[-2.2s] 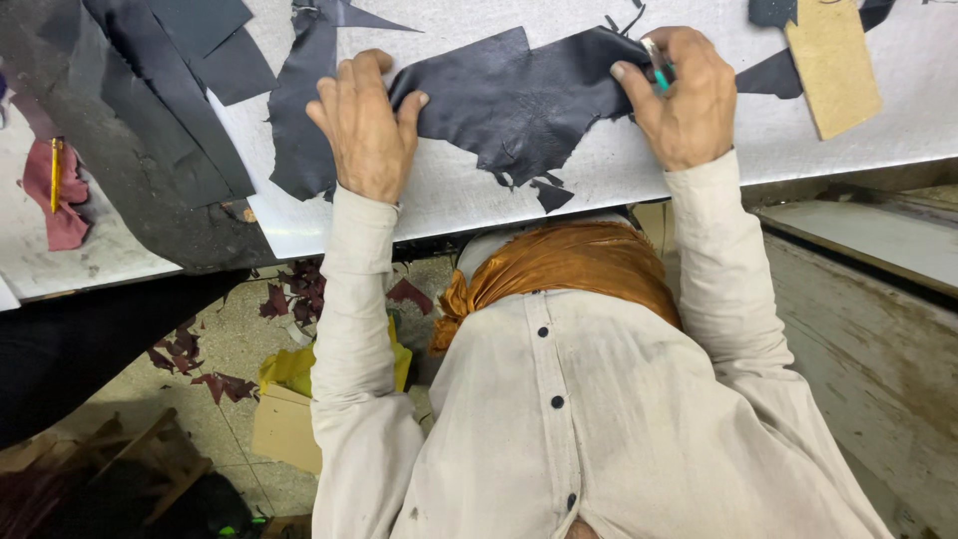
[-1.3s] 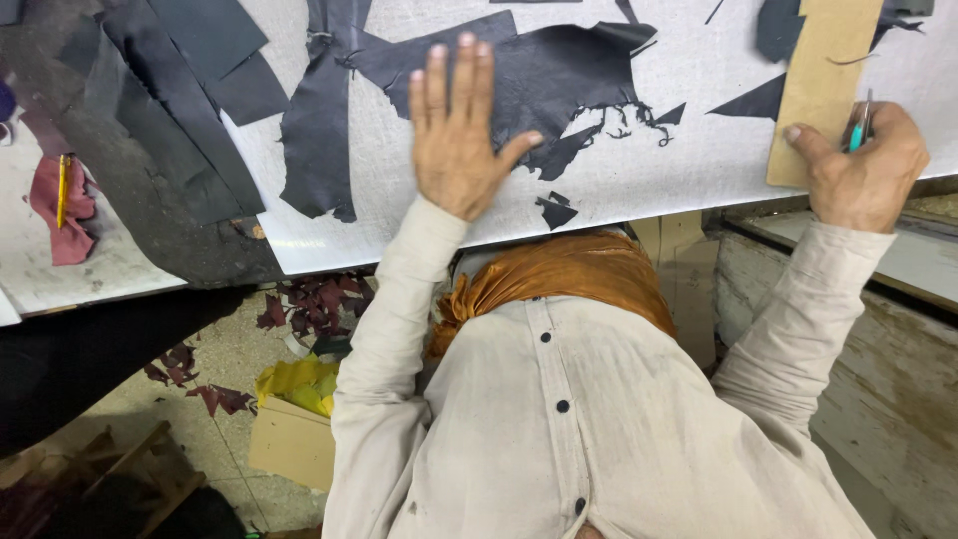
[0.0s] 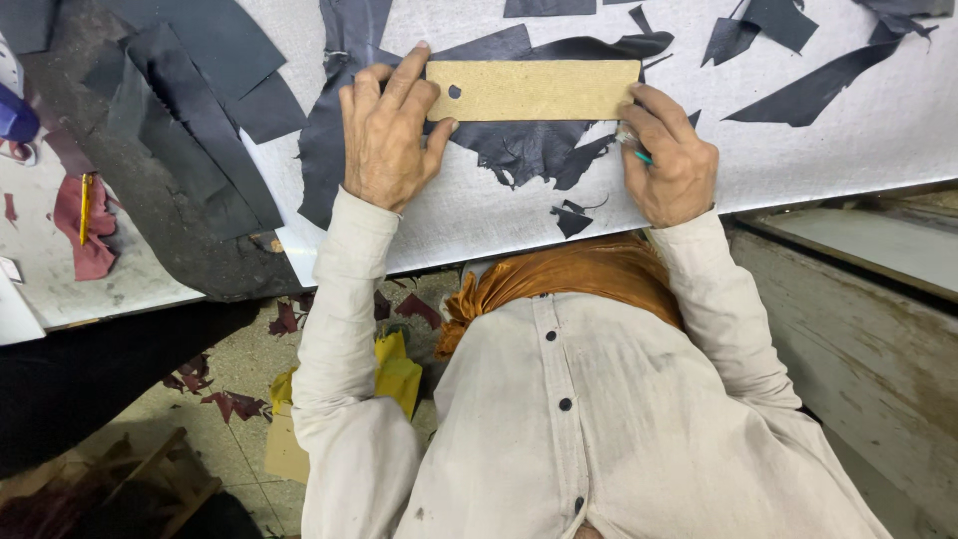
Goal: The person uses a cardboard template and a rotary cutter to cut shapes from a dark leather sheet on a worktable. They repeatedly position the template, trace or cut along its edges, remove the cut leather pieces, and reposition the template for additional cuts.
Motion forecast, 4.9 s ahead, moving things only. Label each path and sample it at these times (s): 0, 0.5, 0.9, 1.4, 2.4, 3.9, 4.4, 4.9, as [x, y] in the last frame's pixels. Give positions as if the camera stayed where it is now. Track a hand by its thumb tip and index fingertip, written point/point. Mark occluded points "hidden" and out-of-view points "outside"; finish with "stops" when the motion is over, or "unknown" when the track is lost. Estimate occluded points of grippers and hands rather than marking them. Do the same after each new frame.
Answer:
tan cardboard template: [533, 90] [533, 87] [528, 82] [518, 81] [522, 78] hidden [583, 76] hidden
teal-handled cutter: [636, 148] [636, 118] [629, 123] [674, 77] [728, 23] hidden [537, 179] [586, 128]
left hand: [451, 127]/[434, 95] [444, 124]/[427, 96] [442, 125]/[424, 96] [544, 165]/[503, 93] [593, 216]/[553, 94] unknown
right hand: [629, 133]/[623, 105] [629, 107]/[629, 73] [628, 117]/[621, 63] [660, 105]/[678, 53] [727, 47]/[719, 42] [465, 120]/[466, 103] [522, 174]/[523, 152] [498, 126]/[491, 113]

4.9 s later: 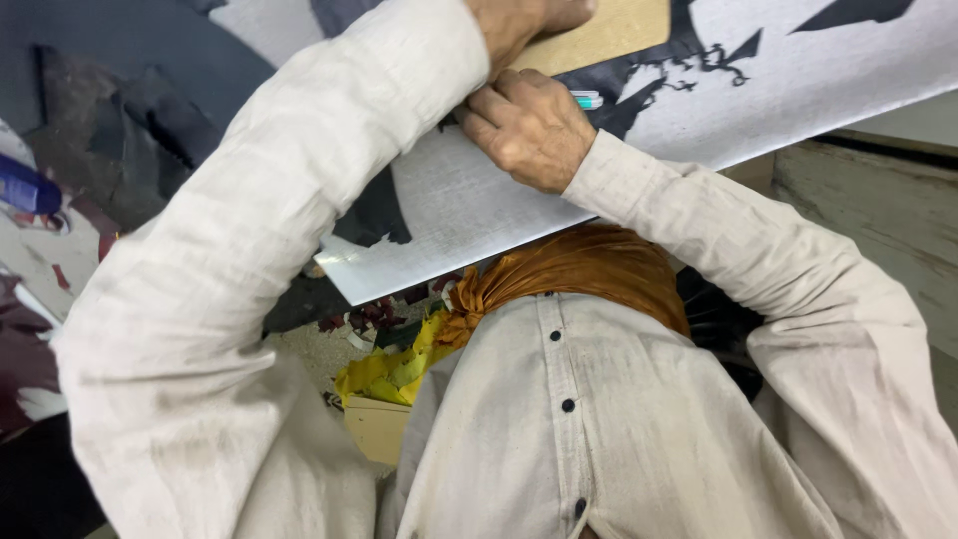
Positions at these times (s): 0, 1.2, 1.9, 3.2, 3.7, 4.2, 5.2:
tan cardboard template: hidden [551, 162] [630, 109] [780, 3] outside stops
teal-handled cutter: [584, 102] [609, 103] [666, 131] [826, 64] [693, 117] [692, 29] hidden
wide dark leather piece: [606, 78] [475, 59] [243, 145] hidden hidden hidden hidden
long dark leather strip: [374, 213] [374, 213] [374, 213] hidden hidden [357, 78] hidden
ragged dark leather offcut: hidden [520, 188] [520, 188] [520, 188] [520, 188] [520, 188] [559, 108]
right hand: [487, 116]/[478, 104] [598, 104]/[597, 88] [639, 125]/[647, 65] [792, 47]/[796, 47] [635, 104]/[679, 43] [614, 54]/[610, 37] unknown

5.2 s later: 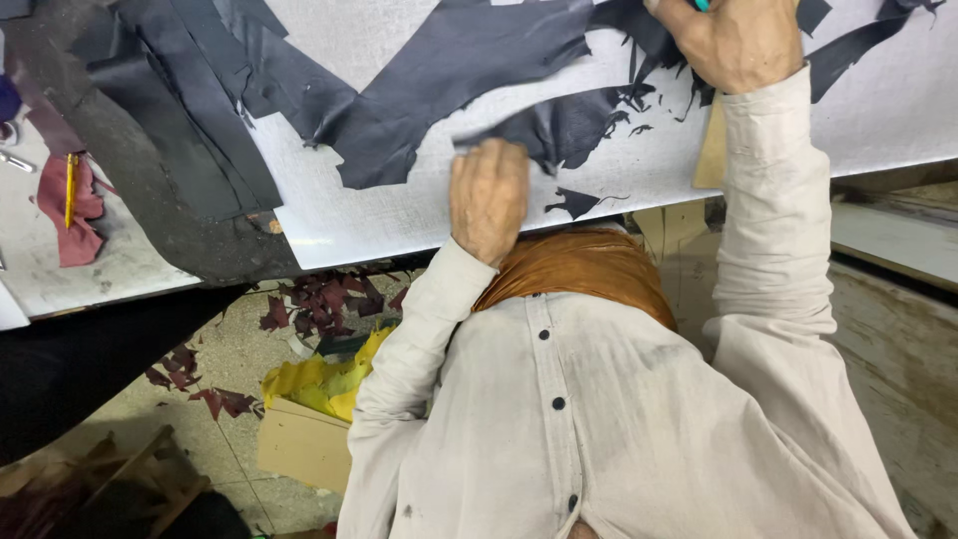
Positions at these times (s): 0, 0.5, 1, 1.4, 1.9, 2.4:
tan cardboard template: [718, 127] [718, 127] [753, 77] [744, 70] [758, 66] [710, 40]
long dark leather strip: hidden hidden [484, 56] [455, 70] [451, 80] [442, 104]
ragged dark leather offcut: [557, 127] [593, 143] [623, 189] stops
left hand: [522, 161]/[520, 148] [567, 171]/[571, 154] [372, 127]/[320, 135] [342, 135]/[286, 70] [315, 140]/[292, 116] [361, 160]/[317, 133]

